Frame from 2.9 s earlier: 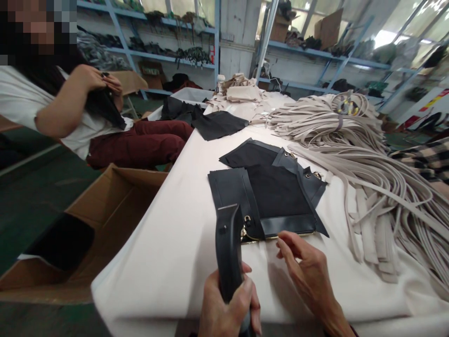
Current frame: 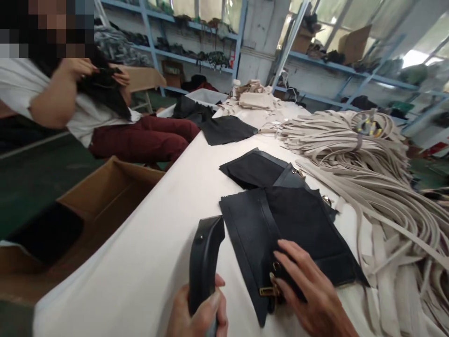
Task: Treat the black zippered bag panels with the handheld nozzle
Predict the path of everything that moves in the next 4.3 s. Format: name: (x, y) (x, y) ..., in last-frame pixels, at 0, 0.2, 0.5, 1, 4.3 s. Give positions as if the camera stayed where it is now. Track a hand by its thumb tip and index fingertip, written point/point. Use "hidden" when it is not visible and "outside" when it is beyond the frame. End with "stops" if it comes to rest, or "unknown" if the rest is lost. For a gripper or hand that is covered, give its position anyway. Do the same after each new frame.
black handheld nozzle: hidden (207, 269) (206, 282) (206, 336) (169, 322)
black zippered bag panel: (291, 239) (289, 240) (281, 233) hidden (257, 317)
right hand: (287, 278)/(276, 256) (297, 313)/(269, 283) (288, 274)/(274, 252) unknown

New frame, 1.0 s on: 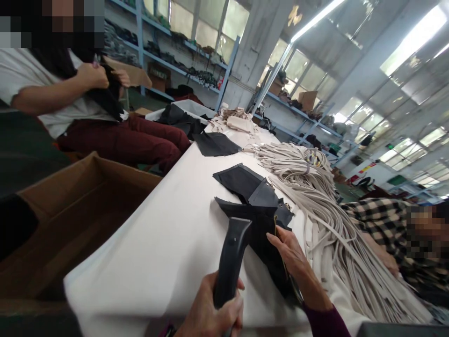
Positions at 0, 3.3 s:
black handheld nozzle: (231, 260) (211, 255)
left hand: (245, 292)/(240, 287) (228, 282)/(224, 282)

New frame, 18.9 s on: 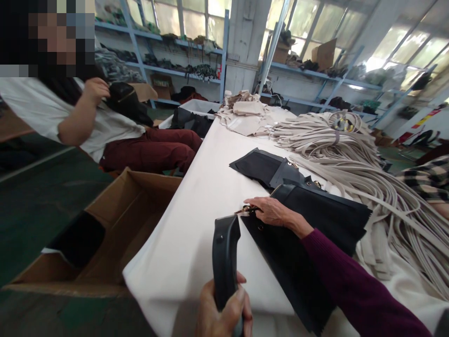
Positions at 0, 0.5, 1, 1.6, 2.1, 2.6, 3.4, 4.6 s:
black handheld nozzle: (224, 260) (233, 259) (234, 265) (231, 263) (232, 260) (241, 260) (241, 261) (241, 274)
black zippered bag panel: (309, 239) (313, 238) (312, 238) (314, 240) (313, 237) (318, 236) stops
left hand: (247, 281)/(241, 281) (252, 278)/(248, 280) (255, 284)/(252, 286) (251, 282)/(247, 283) (251, 278)/(247, 279) (260, 281)/(254, 283) (260, 279)/(253, 282) (265, 297)/(257, 299)
right hand: (258, 210)/(247, 207) (262, 208)/(255, 199) (256, 229)/(253, 233) (267, 216)/(265, 218) (261, 213)/(253, 217) (265, 211)/(263, 209) (265, 213)/(264, 219) (276, 223)/(279, 227)

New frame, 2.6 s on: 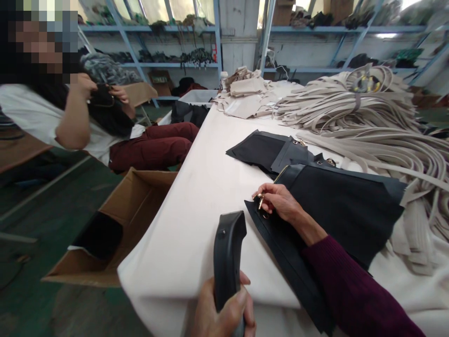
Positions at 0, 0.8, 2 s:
black handheld nozzle: (227, 256) (228, 257) (223, 275)
left hand: (245, 282)/(244, 282) (247, 280)/(244, 280) (246, 305)/(244, 303)
right hand: (261, 199)/(259, 196) (261, 200)/(261, 208) (273, 212)/(275, 216)

